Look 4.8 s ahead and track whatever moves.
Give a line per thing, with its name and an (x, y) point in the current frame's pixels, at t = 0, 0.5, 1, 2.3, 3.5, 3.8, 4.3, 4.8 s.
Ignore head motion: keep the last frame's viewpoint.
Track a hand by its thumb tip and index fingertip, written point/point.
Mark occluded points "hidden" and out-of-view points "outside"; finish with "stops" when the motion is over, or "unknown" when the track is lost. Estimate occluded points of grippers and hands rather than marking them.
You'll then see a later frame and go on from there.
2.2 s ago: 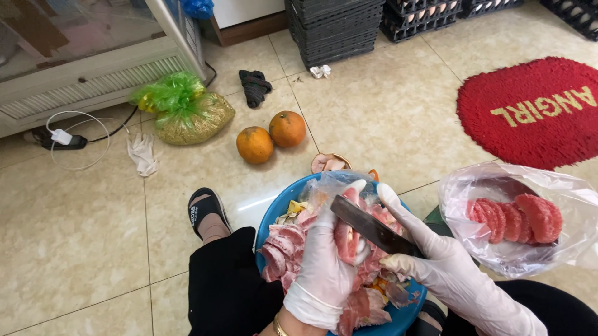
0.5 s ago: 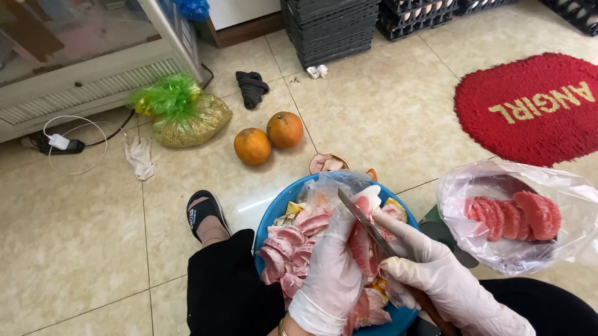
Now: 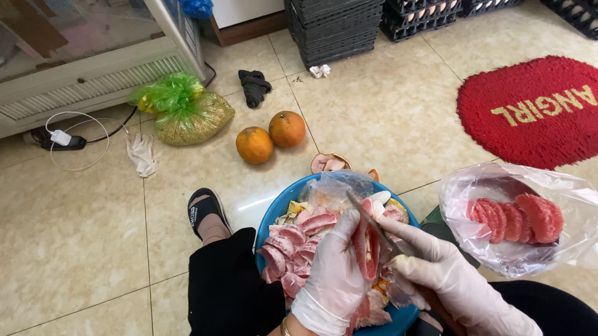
kitchen knife with wooden handle: (404, 264) (404, 251) (401, 251) (429, 245) hidden (387, 275) stops
pink pomelo segment: (366, 245) (368, 260) (364, 261) (373, 259) (359, 243) (357, 234) (359, 241) (367, 241)
left hand: (354, 213)/(377, 201) (359, 214)/(382, 210) (361, 218)/(375, 214) (373, 230)/(385, 219) (353, 215)/(369, 201) (348, 210)/(360, 190) (358, 215)/(365, 201) (361, 215)/(376, 206)
right hand: (397, 270)/(376, 224) (385, 280)/(379, 204) (389, 280)/(381, 198) (435, 247)/(390, 225) (371, 275)/(370, 265) (379, 261)/(372, 252) (372, 239)/(368, 220) (379, 228)/(374, 230)

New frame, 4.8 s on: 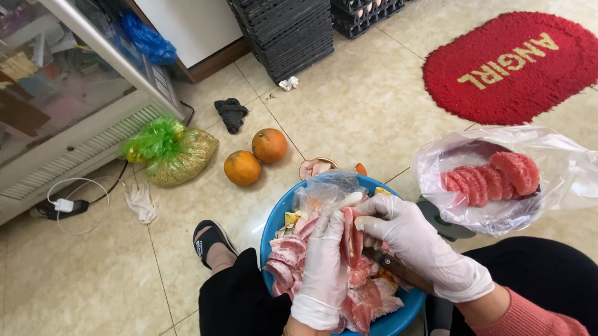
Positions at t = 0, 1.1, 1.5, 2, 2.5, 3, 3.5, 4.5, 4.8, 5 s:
pink pomelo segment: (351, 237) (343, 233) (316, 222) (323, 223) (331, 225) (330, 227) (339, 235) (345, 224) (358, 231) (351, 227)
left hand: (339, 215)/(353, 202) (331, 221)/(344, 202) (299, 214)/(305, 188) (319, 216)/(312, 193) (323, 209)/(328, 191) (330, 213)/(335, 194) (342, 216)/(346, 200) (330, 216)/(323, 184) (351, 226)/(355, 203) (342, 221)/(347, 200)
right hand: (360, 222)/(356, 225) (363, 222)/(366, 233) (358, 220)/(353, 238) (339, 255)/(345, 252) (361, 235)/(363, 229) (380, 233)/(363, 191) (373, 214)/(368, 206) (369, 226)/(354, 189) (375, 212)/(364, 185) (372, 217)/(364, 202)

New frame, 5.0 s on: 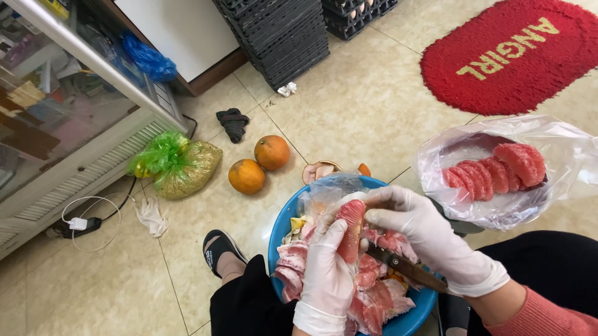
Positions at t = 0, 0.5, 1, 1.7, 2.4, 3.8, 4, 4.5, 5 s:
pink pomelo segment: (350, 230) (351, 230) (353, 231) (363, 238) (360, 232) (329, 228) (333, 228) (347, 234) (346, 230)
left hand: (341, 224)/(345, 203) (343, 222)/(346, 201) (345, 223)/(349, 202) (353, 231)/(359, 209) (367, 232)/(361, 209) (307, 219)/(323, 196) (317, 214)/(326, 197) (337, 214)/(355, 212) (337, 217)/(346, 209)
right hand: (371, 218)/(362, 203) (368, 224)/(358, 215) (370, 227)/(359, 217) (380, 221)/(373, 215) (376, 227)/(373, 229) (352, 251)/(352, 245) (356, 252)/(357, 250) (385, 219)/(380, 216) (366, 226)/(356, 212)

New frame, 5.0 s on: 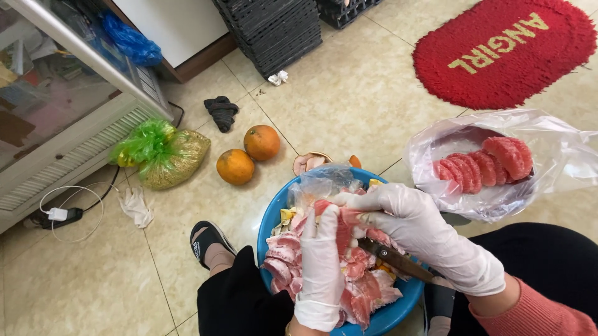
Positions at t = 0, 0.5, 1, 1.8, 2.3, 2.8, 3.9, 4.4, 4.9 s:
pink pomelo segment: (340, 224) (338, 223) (332, 227) (305, 222) (342, 220) (353, 223) (338, 229) (339, 233) (339, 236)
left hand: (331, 211)/(341, 203) (332, 210)/(342, 206) (317, 202)/(346, 197) (281, 199)/(307, 190) (315, 209)/(337, 184) (346, 211)/(347, 193) unknown
right hand: (360, 221)/(351, 206) (356, 224)/(346, 214) (366, 232)/(357, 218) (351, 262)/(344, 237) (349, 233)/(354, 223) (367, 220)/(360, 207) (359, 233)/(353, 225) unknown

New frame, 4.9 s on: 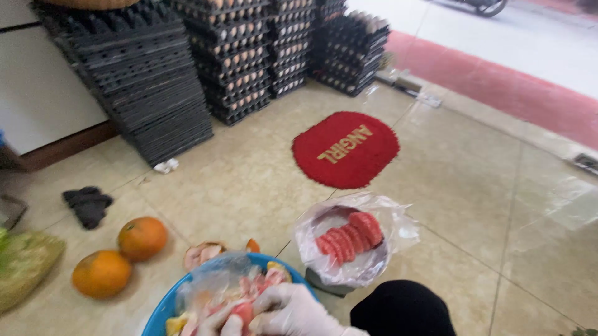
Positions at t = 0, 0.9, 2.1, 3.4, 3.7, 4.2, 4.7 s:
pink pomelo segment: (242, 319) (250, 308) (235, 312) (249, 308) stops
left hand: (239, 323)/(246, 314) (235, 287)/(239, 277) (214, 288)/(237, 272) (235, 289)/(236, 278) stops
right hand: (263, 325)/(263, 321) (271, 304)/(266, 293) (272, 305)/(269, 297) (262, 311)/(263, 306) (262, 313)/(262, 310) stops

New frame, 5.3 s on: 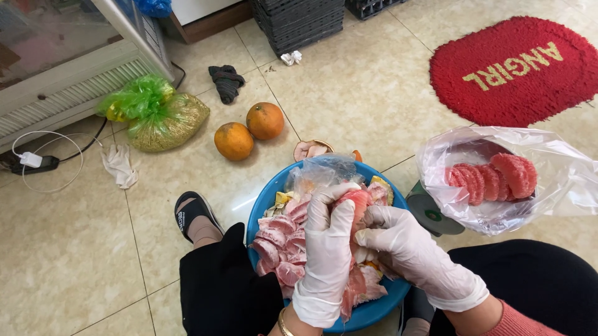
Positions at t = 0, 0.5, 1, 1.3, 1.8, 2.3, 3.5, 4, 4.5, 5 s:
kitchen knife with wooden handle: (379, 256) (379, 256) (379, 256) (379, 256) (379, 256) hidden hidden (373, 234) (454, 325) (364, 324)
pink pomelo segment: (356, 222) (347, 220) (320, 218) (318, 219) (326, 222) (350, 223) (295, 216) (268, 235) (316, 281) (296, 248)
left hand: (351, 203)/(353, 190) (336, 198)/(342, 189) (291, 190)/(324, 180) (301, 189)/(323, 179) (310, 192)/(334, 182) (335, 199)/(347, 189) (266, 194)/(290, 159) (243, 220)/(259, 183) (279, 253)/(306, 215) (246, 217)/(264, 198)
right hand: (361, 238)/(359, 235) (364, 231)/(363, 230) (357, 268)/(357, 259) (360, 232)/(358, 226) (372, 219)/(370, 231) (360, 232)/(357, 221) (390, 265)/(380, 221) (382, 261)/(392, 213) outside/(430, 237) outside/(339, 252)

